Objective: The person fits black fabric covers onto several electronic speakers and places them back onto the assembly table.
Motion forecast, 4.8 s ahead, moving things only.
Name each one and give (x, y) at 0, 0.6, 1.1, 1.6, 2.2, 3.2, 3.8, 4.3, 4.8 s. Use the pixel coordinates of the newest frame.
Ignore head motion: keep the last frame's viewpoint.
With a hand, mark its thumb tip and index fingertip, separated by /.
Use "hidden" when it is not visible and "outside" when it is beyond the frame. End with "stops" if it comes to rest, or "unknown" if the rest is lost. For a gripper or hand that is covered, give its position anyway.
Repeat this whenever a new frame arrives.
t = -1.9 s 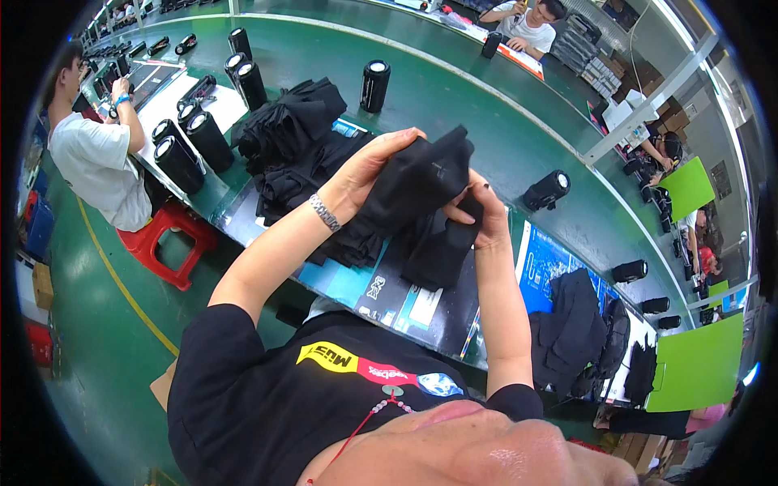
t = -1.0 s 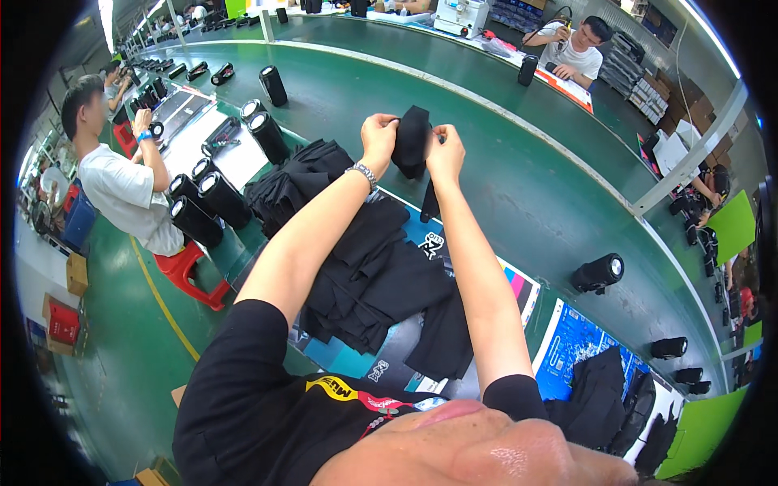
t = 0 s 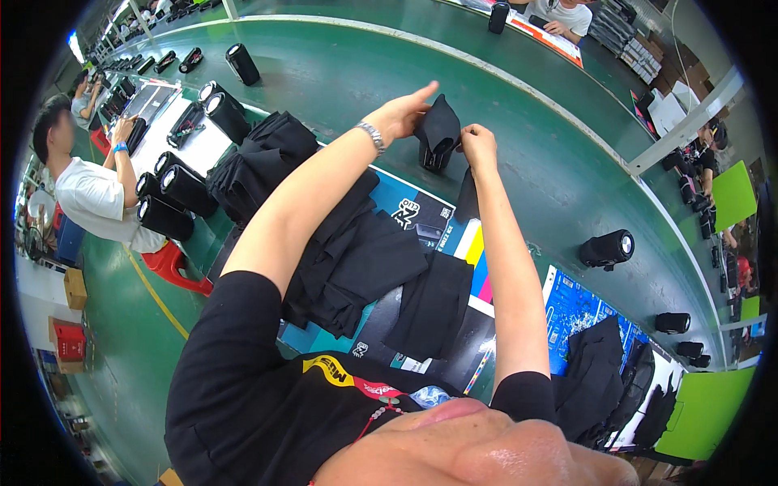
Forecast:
black cylindrical speaker: (435, 148) (445, 146) (467, 156) (502, 145) (504, 175) (521, 188) (534, 205) (545, 208) (546, 214)
black fabric cover: (439, 125) (448, 150) (463, 158) (499, 144) (505, 179) (539, 182) (538, 203) (547, 209) (546, 217)
black fabric cover: (467, 197) (475, 220) (477, 213) (480, 204) (491, 224) (562, 266) (520, 231) (526, 237) (545, 245)
left hand: (437, 88)/(441, 109) (424, 118)/(434, 121) (484, 122)/(483, 108) (461, 124)/(459, 125) (504, 145)/(500, 140) (552, 152)/(556, 140) (537, 153)/(549, 180) (544, 154)/(559, 183) (544, 173)/(547, 194)
right hand: (463, 131)/(458, 131) (466, 150)/(469, 151) (477, 165)/(479, 164) (511, 139)/(516, 134) (489, 181)/(522, 163) (550, 210)/(553, 203) (555, 171)/(546, 171) (578, 181)/(556, 175) (562, 194)/(555, 187)

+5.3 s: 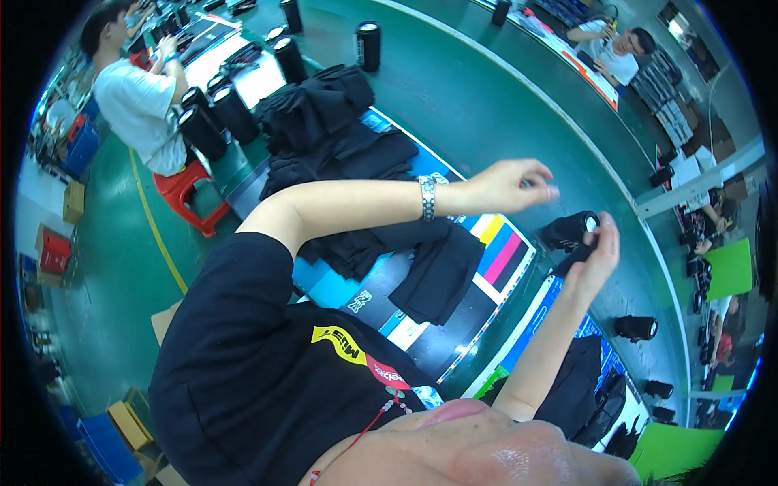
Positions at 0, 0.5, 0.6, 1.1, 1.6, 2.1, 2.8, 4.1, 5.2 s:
black cylindrical speaker: (367, 46) (367, 46) (367, 46) (367, 46) (367, 46) (367, 46) (367, 46) (499, 149) (527, 152)
black fabric cover: (574, 258) (492, 210) (484, 219) (500, 205) (464, 207) (440, 77) (424, 57) (499, 150) (521, 158)
left hand: (552, 196)/(548, 180) (491, 209)/(494, 190) (488, 205)/(491, 195) (479, 186)/(490, 179) (463, 173)/(469, 176) (442, 48)/(451, 53) (417, 48)/(420, 50) (496, 131)/(495, 142) (508, 103)/(546, 136)
right hand: (612, 216)/(604, 212) (554, 157)/(512, 146) (557, 159)/(512, 149) (506, 192)/(514, 182) (482, 193)/(486, 190) (477, 77)/(459, 70) (447, 61)/(449, 63) (518, 156)/(512, 155) (545, 164)/(506, 153)

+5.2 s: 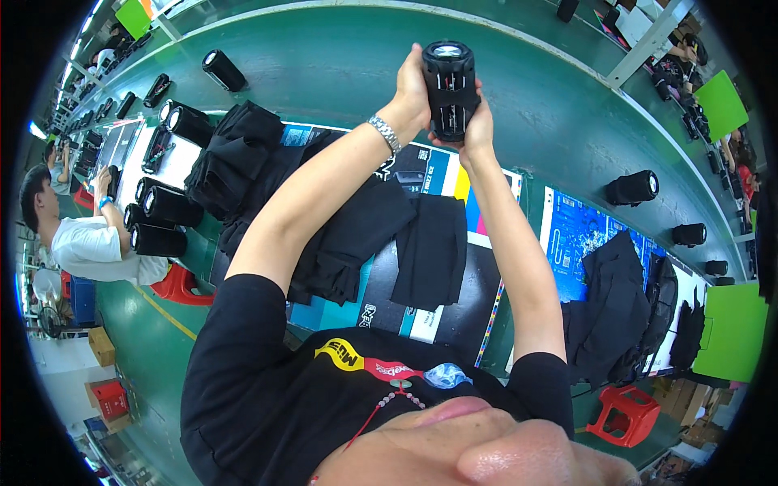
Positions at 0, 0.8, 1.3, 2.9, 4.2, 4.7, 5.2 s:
black cylindrical speaker: (449, 91) (475, 95) (507, 114) (605, 182) stops
black fabric cover: (450, 97) (466, 105) (493, 114) (604, 182) stops
black fabric cover: hidden hidden hidden hidden (427, 264) (435, 246) (419, 238)
black fabric cover: hidden hidden hidden hidden (465, 243) (483, 226) (496, 259)
left hand: (410, 46)/(468, 58) (472, 58)/(471, 68) (506, 84)/(495, 80) (445, 105)/(449, 101) (437, 220)/(437, 209) (431, 202)/(436, 185) (401, 174)/(415, 172)
right hand: (484, 87)/(436, 96) (448, 100)/(486, 81) (469, 101)/(502, 93) (506, 186)/(511, 186) (450, 239)/(460, 229) (467, 221)/(472, 207) (508, 221)/(512, 202)

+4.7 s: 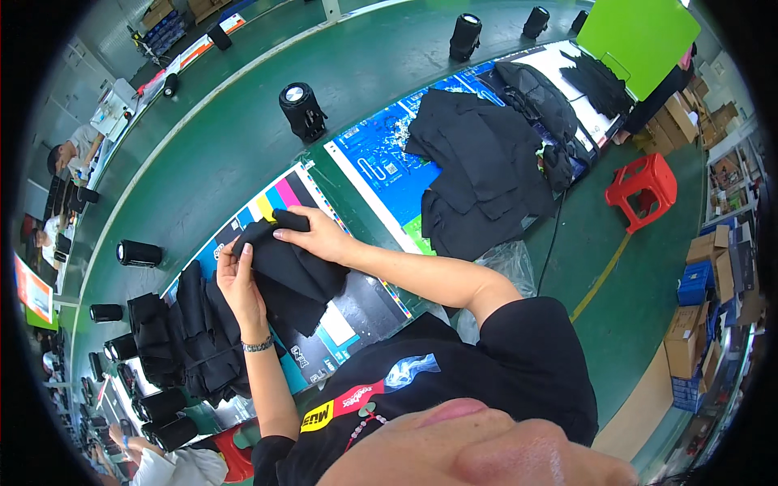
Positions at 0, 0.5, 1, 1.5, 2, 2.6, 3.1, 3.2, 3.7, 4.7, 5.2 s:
black cylindrical speaker: (139, 254) (139, 254) (139, 254) (139, 254) (139, 254) (139, 254) (139, 254) (139, 254) (139, 254) (217, 187) (206, 186)
black fabric cover: (282, 270) (273, 275) (278, 268) (296, 264) (264, 238) (155, 223) (170, 194) (179, 189) (205, 188) (245, 178) (233, 180)
black fabric cover: (295, 224) (324, 232) (329, 270) (332, 267) (309, 251) (192, 230) (208, 200) (216, 188) (248, 182) (284, 183) (293, 189)
left hand: (249, 248)/(243, 236) (219, 253)/(226, 242) (229, 250)/(235, 229) (276, 247)/(268, 235) (206, 245)/(213, 237) (137, 230)/(137, 230) (152, 207)/(154, 201) (161, 204)/(164, 198) (179, 194)/(186, 199) (225, 179)/(224, 171) (188, 163)/(223, 154)
right hand: (276, 234)/(278, 221) (299, 203)/(288, 190) (276, 238)/(277, 232) (285, 237)/(280, 232) (248, 212)/(246, 213) (152, 206)/(153, 202) (165, 174)/(168, 174) (174, 170)/(177, 171) (208, 170)/(211, 170) (241, 168)/(246, 165) (252, 163)/(260, 158)

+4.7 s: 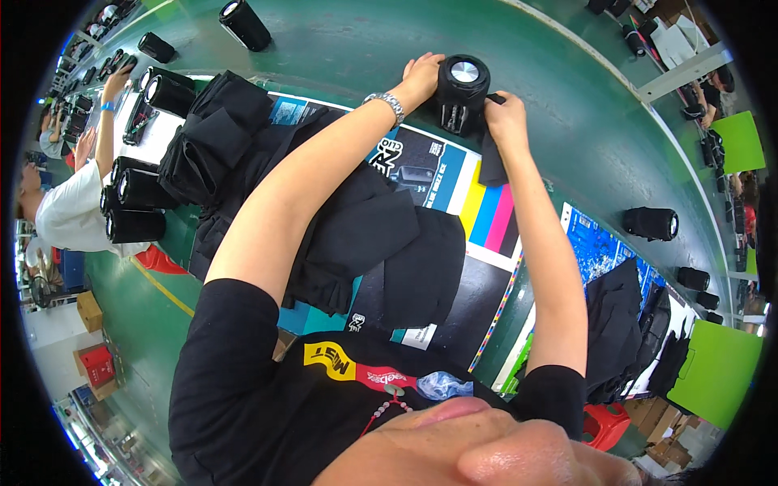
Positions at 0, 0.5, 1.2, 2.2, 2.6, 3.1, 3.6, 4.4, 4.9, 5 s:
black cylindrical speaker: (461, 95) (480, 104) (484, 96) (530, 112) (541, 125) (552, 135) (569, 156) (632, 225) stops
black fabric cover: (461, 98) (472, 104) (475, 87) (523, 112) (545, 118) (562, 117) (566, 158) (630, 226) stops
black fabric cover: (492, 158) (492, 172) (494, 211) (531, 194) (539, 198) (577, 163) (552, 184) (496, 193) (466, 160) (484, 168)
left hand: (448, 76)/(452, 68) (466, 39)/(498, 78) (439, 33)/(498, 42) (546, 79)/(536, 81) (568, 105)/(553, 97) (560, 69)/(569, 81) (561, 99)/(578, 128) (506, 185)/(500, 172) (459, 137)/(472, 140) (478, 152)/(490, 155)
right hand: (481, 98)/(483, 99) (496, 110)/(502, 113) (504, 127)/(486, 133) (534, 115)/(558, 102) (542, 124)/(565, 115) (603, 114)/(594, 115) (584, 120)/(573, 128) (551, 163)/(521, 153) (528, 173)/(522, 177) (514, 173)/(517, 168)

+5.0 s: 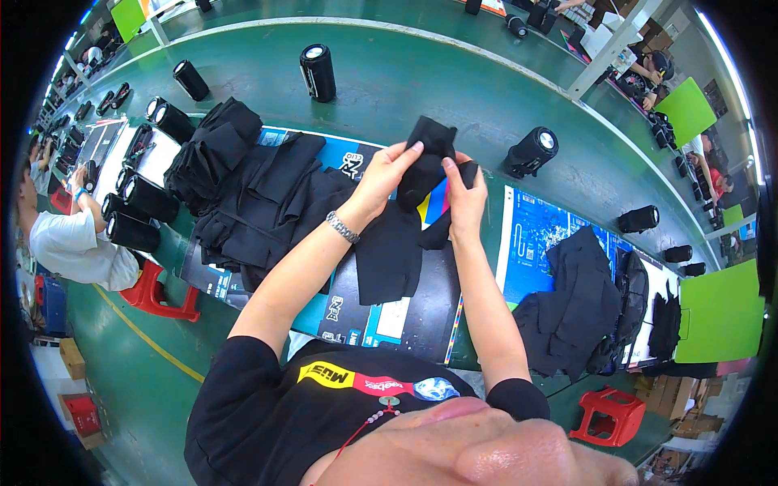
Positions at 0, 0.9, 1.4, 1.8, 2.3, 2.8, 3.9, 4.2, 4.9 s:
black cylindrical speaker: (317, 73) (317, 73) (317, 73) (317, 73) (317, 73) (352, 65) (392, 82) (398, 74) (501, 67)
black fabric cover: (424, 160) (382, 139) (345, 69) (356, 64) (374, 85) (398, 94) (408, 110) (397, 99) (431, 85)
black fabric cover: (442, 222) (433, 203) (374, 121) (373, 109) (407, 127) (435, 134) (443, 163) (432, 155) (434, 149)
left hand: (415, 144)/(427, 149) (359, 109)/(381, 101) (331, 59)/(336, 55) (334, 55)/(340, 53) (353, 85)/(352, 88) (385, 71)/(390, 80) (389, 106)/(392, 101) (387, 94)/(389, 90) (413, 77)/(409, 76)
right hand: (449, 160)/(452, 159) (417, 130)/(418, 140) (366, 60)/(372, 60) (375, 50)/(376, 55) (396, 81)/(397, 86) (415, 91)/(413, 96) (426, 112)/(432, 109) (427, 109)/(431, 105) (455, 81)/(444, 94)

